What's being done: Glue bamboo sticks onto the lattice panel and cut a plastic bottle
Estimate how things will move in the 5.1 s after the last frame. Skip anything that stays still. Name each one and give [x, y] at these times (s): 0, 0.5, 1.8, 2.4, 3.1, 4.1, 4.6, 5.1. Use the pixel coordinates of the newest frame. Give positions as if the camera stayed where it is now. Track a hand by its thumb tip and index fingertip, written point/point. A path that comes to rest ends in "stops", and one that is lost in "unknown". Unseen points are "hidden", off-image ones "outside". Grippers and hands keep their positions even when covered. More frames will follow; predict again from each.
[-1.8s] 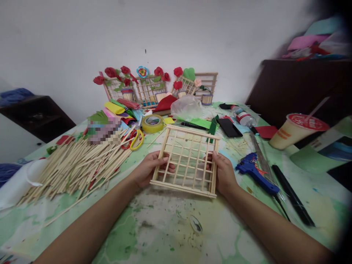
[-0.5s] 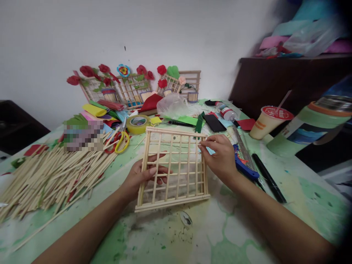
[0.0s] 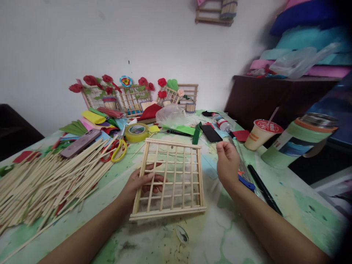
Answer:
bamboo lattice panel: [171, 177] [170, 177] [167, 172] [168, 176] [166, 169] [150, 154] [166, 162] [163, 166]
left hand: [157, 173]/[160, 164] [156, 173]/[160, 163] [152, 169]/[156, 161] [158, 179]/[163, 168] [153, 169]/[154, 168] [133, 158]/[138, 156] [135, 156]/[151, 160] [160, 180]/[161, 183]
right hand: [219, 144]/[217, 147] [201, 156]/[197, 158] [194, 158]/[197, 164] [181, 174]/[180, 173] [217, 144]/[216, 149] [227, 139]/[228, 152] [191, 161]/[189, 169] [190, 165]/[188, 175]

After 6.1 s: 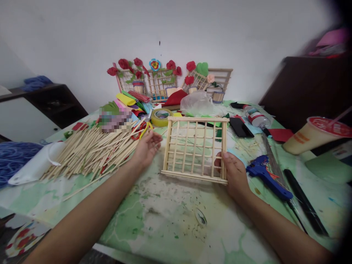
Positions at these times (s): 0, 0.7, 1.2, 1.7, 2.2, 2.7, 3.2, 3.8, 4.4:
bamboo lattice panel: [196, 149] [197, 151] [196, 145] [204, 159] [197, 159] stops
left hand: [154, 132]/[157, 135] [174, 146]/[174, 143] [170, 143]/[170, 137] [171, 153]/[179, 156] [170, 148]/[174, 147] [167, 143]/[165, 137] [160, 134]/[163, 139] [171, 143]/[169, 152] [157, 130]/[155, 132]
right hand: [223, 152]/[217, 159] [229, 150]/[221, 161] [226, 154]/[219, 155] [227, 151]/[224, 142] [223, 150]/[219, 151] [222, 152]/[218, 151] [221, 153]/[218, 151] stops

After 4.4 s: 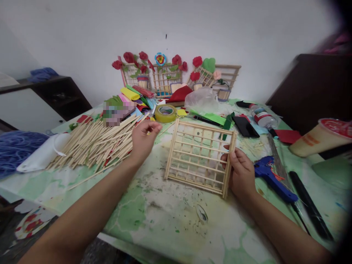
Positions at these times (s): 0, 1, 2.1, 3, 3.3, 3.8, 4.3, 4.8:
left hand: [161, 125]/[160, 127] [178, 144]/[176, 138] unknown

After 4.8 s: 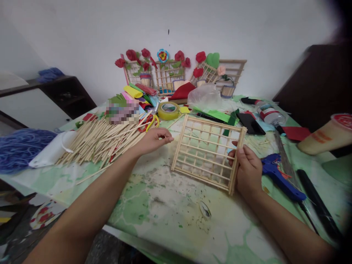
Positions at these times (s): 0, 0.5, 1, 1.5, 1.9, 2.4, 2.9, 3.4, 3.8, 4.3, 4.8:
bamboo lattice panel: [208, 153] [214, 149] [214, 148] [220, 145] [221, 146] [221, 146] [220, 146] [217, 145] [209, 152] [178, 122] [186, 128]
left hand: [174, 138]/[170, 142] [184, 147]/[177, 153] [178, 140]/[174, 147] [133, 114]/[132, 116] [186, 153]/[186, 155] [187, 156]/[187, 158] [151, 115]/[150, 122] [162, 129]/[160, 123] [190, 151]/[192, 150] [164, 131]/[168, 130] [172, 136]/[174, 135]
right hand: [238, 147]/[232, 144] [244, 145]/[238, 142] [233, 148]/[238, 142] [239, 147]/[246, 142] [239, 147]/[246, 142] [239, 148]/[245, 142] [238, 148]/[245, 143] [238, 148]/[244, 141] [234, 150]/[236, 141] [242, 145]/[239, 152] [227, 151]/[229, 143]

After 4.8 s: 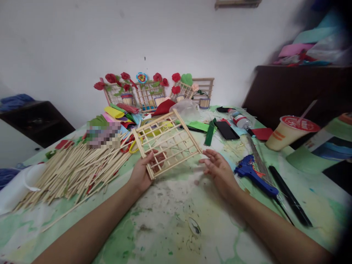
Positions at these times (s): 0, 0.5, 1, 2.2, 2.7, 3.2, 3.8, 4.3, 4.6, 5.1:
bamboo lattice panel: [167, 144] [175, 146] [171, 147] [184, 159] stops
left hand: [155, 154]/[157, 152] [162, 158]/[164, 156] [158, 158]/[161, 157] [168, 166]/[169, 165] [171, 168]/[171, 166] stops
right hand: [205, 161]/[207, 152] [196, 167]/[195, 175] [200, 163]/[201, 164] [222, 149]/[227, 160] [222, 150]/[216, 150] [225, 150]/[224, 156] [220, 152]/[215, 154] [219, 153]/[217, 156] [224, 150]/[222, 153] [240, 143]/[241, 148]

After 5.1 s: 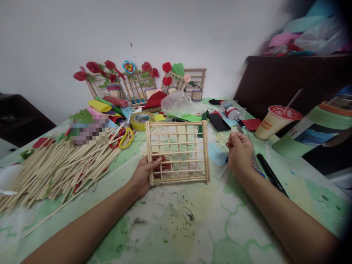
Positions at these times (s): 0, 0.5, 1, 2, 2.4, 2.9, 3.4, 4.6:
right hand: [231, 133]/[231, 137] [226, 135]/[224, 133] [215, 138]/[209, 132] [223, 132]/[222, 137] [209, 140]/[206, 138] [228, 130]/[228, 139] [225, 132]/[227, 135] [239, 129]/[240, 134]

